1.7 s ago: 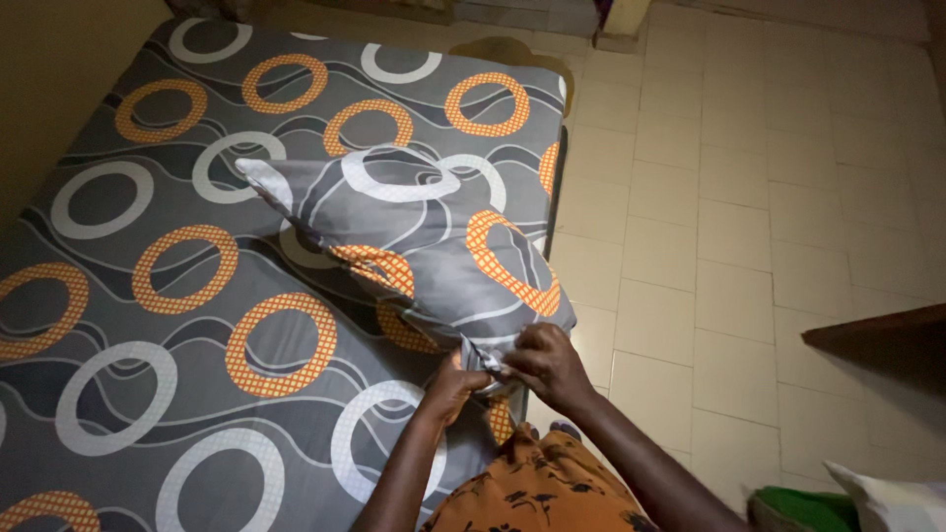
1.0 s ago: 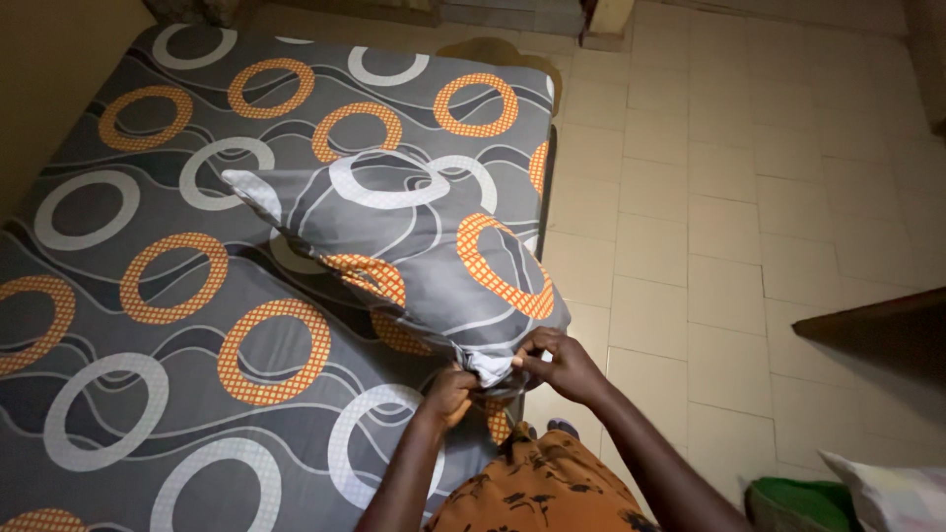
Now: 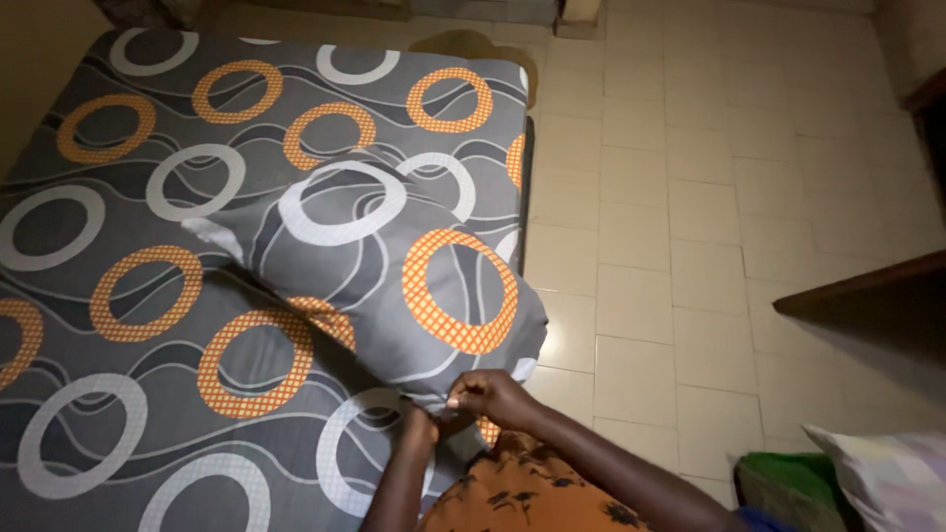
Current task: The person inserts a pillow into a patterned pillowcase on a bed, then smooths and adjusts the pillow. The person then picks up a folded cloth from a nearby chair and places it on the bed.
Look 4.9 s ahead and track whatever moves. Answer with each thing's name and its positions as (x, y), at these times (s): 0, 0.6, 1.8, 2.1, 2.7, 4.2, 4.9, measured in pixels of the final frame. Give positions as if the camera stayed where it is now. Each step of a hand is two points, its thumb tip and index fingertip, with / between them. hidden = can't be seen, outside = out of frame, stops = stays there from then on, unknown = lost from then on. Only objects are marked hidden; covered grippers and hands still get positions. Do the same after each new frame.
pillow in grey ring-patterned pillowcase: (387, 278) (375, 303) (322, 285) (319, 304) (311, 324) (327, 374) (329, 366)
left hand: (416, 377)/(428, 371) (362, 407)/(361, 407) (407, 336)/(426, 337) (451, 378)/(452, 394) (489, 359)/(487, 355) (462, 455)/(446, 420) (424, 432)/(412, 423)
right hand: (453, 401)/(452, 401) (539, 339)/(534, 339) (429, 348)/(424, 294) (485, 353)/(491, 326) (476, 300)/(475, 315) (502, 319)/(512, 321) (486, 274)/(491, 284)

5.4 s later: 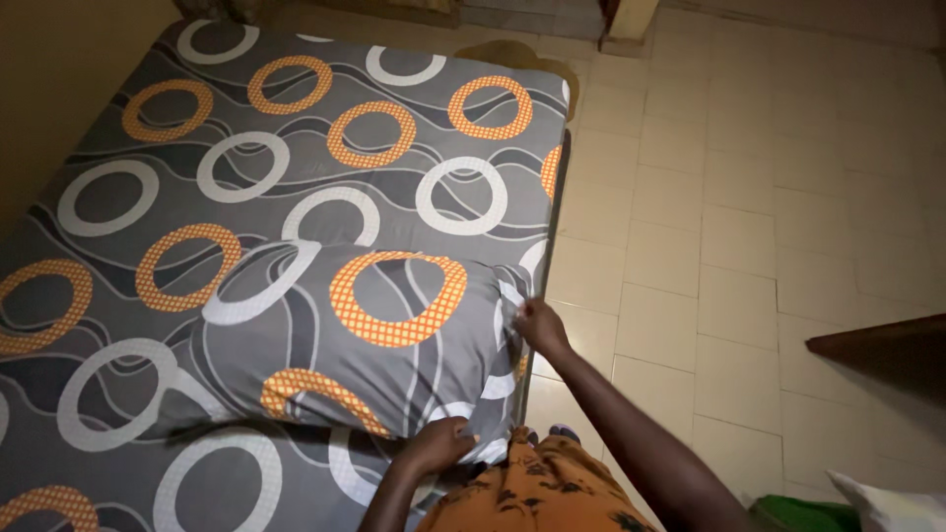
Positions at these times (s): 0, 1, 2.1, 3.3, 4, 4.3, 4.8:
pillow in grey ring-patterned pillowcase: (355, 340) (357, 344) (361, 340) (374, 353) (372, 320) (424, 294) (429, 309)
left hand: (476, 441)/(468, 429) (501, 461)/(498, 448) (388, 404)/(392, 418) (322, 415)/(339, 418) (293, 367)/(292, 371) (360, 399)/(362, 411) (273, 449)/(300, 429)
right hand: (508, 319)/(519, 316) (473, 358)/(473, 356) (462, 324)/(466, 285) (465, 386)/(470, 346) (520, 318)/(517, 311) (567, 270)/(575, 251) (495, 348)/(514, 294)

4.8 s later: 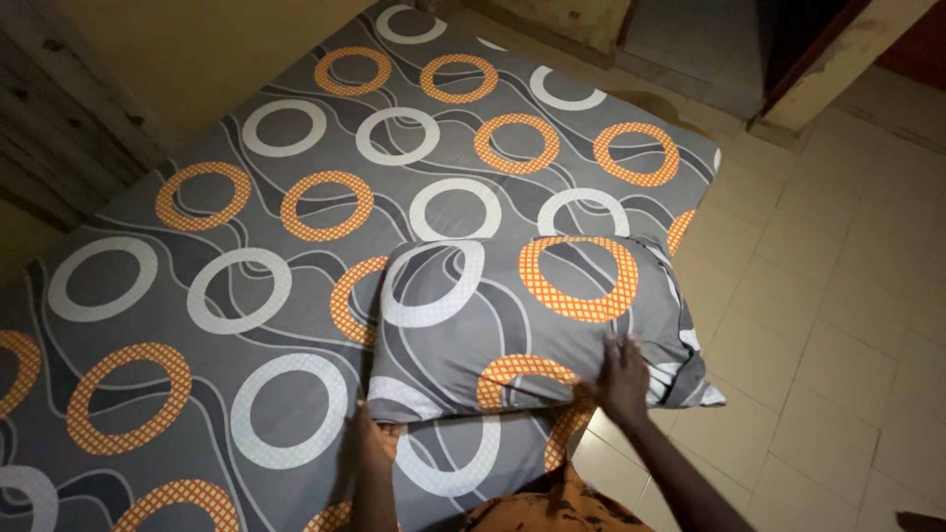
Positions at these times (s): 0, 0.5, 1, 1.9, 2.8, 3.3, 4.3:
pillow in grey ring-patterned pillowcase: (525, 325) (527, 327) (525, 318) (526, 356) (521, 356) (527, 358) (555, 389)
left hand: (351, 399)/(372, 391) (360, 427)/(371, 430) (370, 375)/(373, 373) (432, 355)/(405, 336) (348, 458)/(332, 468) (496, 433)/(499, 432) (525, 465)/(526, 476)
right hand: (576, 384)/(612, 340) (710, 386)/(728, 362) (701, 364)/(700, 356) (623, 317)/(647, 289) (675, 364)/(668, 378) (675, 341)/(664, 355) (659, 365)/(678, 329)

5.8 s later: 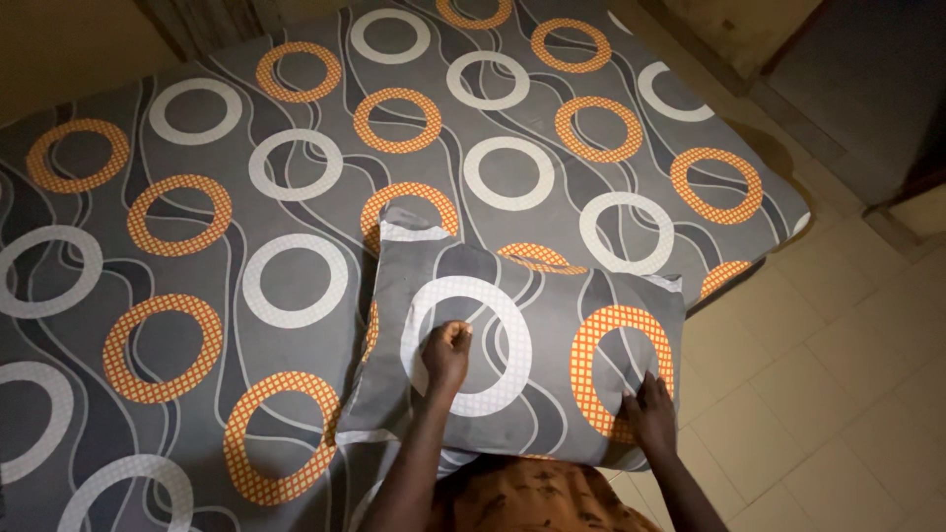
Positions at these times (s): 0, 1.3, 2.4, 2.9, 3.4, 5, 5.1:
left hand: (466, 329)/(464, 326) (420, 278)/(403, 270) (469, 380)/(431, 344) (474, 380)/(435, 343) (470, 380)/(433, 344) (425, 263)/(431, 267) (427, 265)/(432, 271)
right hand: (623, 388)/(649, 367) (607, 384)/(614, 380) (428, 303)/(423, 278) (450, 254)/(446, 258) (460, 222)/(457, 225) (429, 267)/(425, 269) (431, 273)/(428, 277)

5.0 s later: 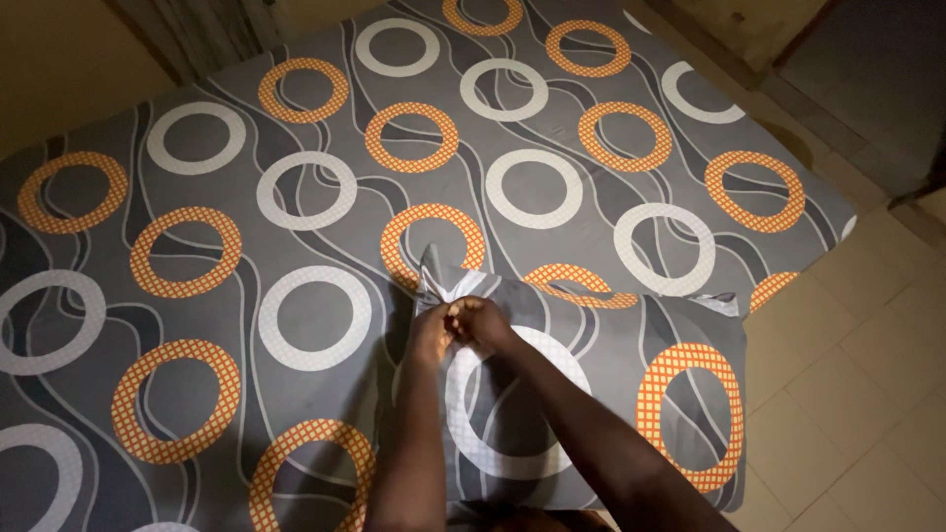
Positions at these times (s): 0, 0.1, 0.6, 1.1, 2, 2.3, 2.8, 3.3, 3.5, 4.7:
pillow in grey ring-patterned pillowcase: (571, 399) (570, 397) (571, 403) (580, 404) (571, 402) (565, 398) (556, 407) (541, 407) (549, 407) (557, 514)
left hand: (448, 302)/(454, 306) (451, 306)/(456, 312) (460, 323)/(450, 328) (483, 331)/(481, 314) (435, 314)/(408, 305) (516, 366)/(502, 335) (411, 427)/(390, 418) (442, 466)/(445, 462) (480, 469)/(492, 467) outside
right hand: (454, 309)/(450, 312) (455, 314)/(453, 318) (484, 363)/(485, 356) (781, 382)/(821, 373) (517, 415)/(526, 369) (530, 396)/(537, 359) (698, 393)/(716, 377) (731, 461)/(702, 464) (737, 463)/(701, 454) outside

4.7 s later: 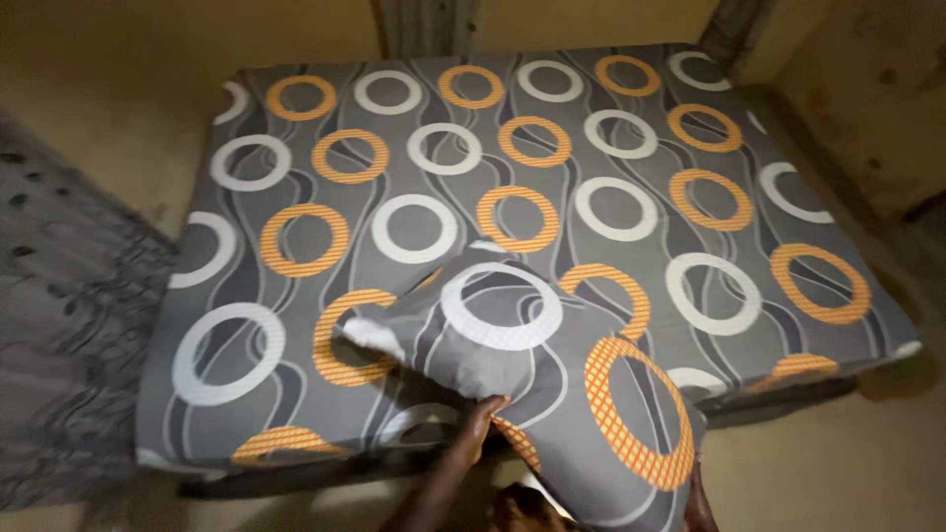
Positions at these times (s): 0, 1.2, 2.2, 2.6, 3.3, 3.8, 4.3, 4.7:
pillow in grey ring-patterned pillowcase: (547, 381) (312, 349) (259, 317) (238, 326) (204, 355) (216, 333) (245, 290) (244, 264)
left hand: (504, 398)/(511, 400) (283, 383)/(286, 371) (204, 339)/(212, 322) (186, 358)/(202, 339) (100, 369)/(104, 343) (122, 307)/(144, 307) (165, 253)/(184, 253) (173, 223)/(198, 229)
right hand: (670, 444)/(638, 441) (446, 388)/(439, 387) (374, 356)/(364, 359) (341, 367)/(336, 369) (309, 406)/(303, 405) (306, 395)/(306, 395) (300, 346)/(306, 349) (287, 325)/(298, 330)

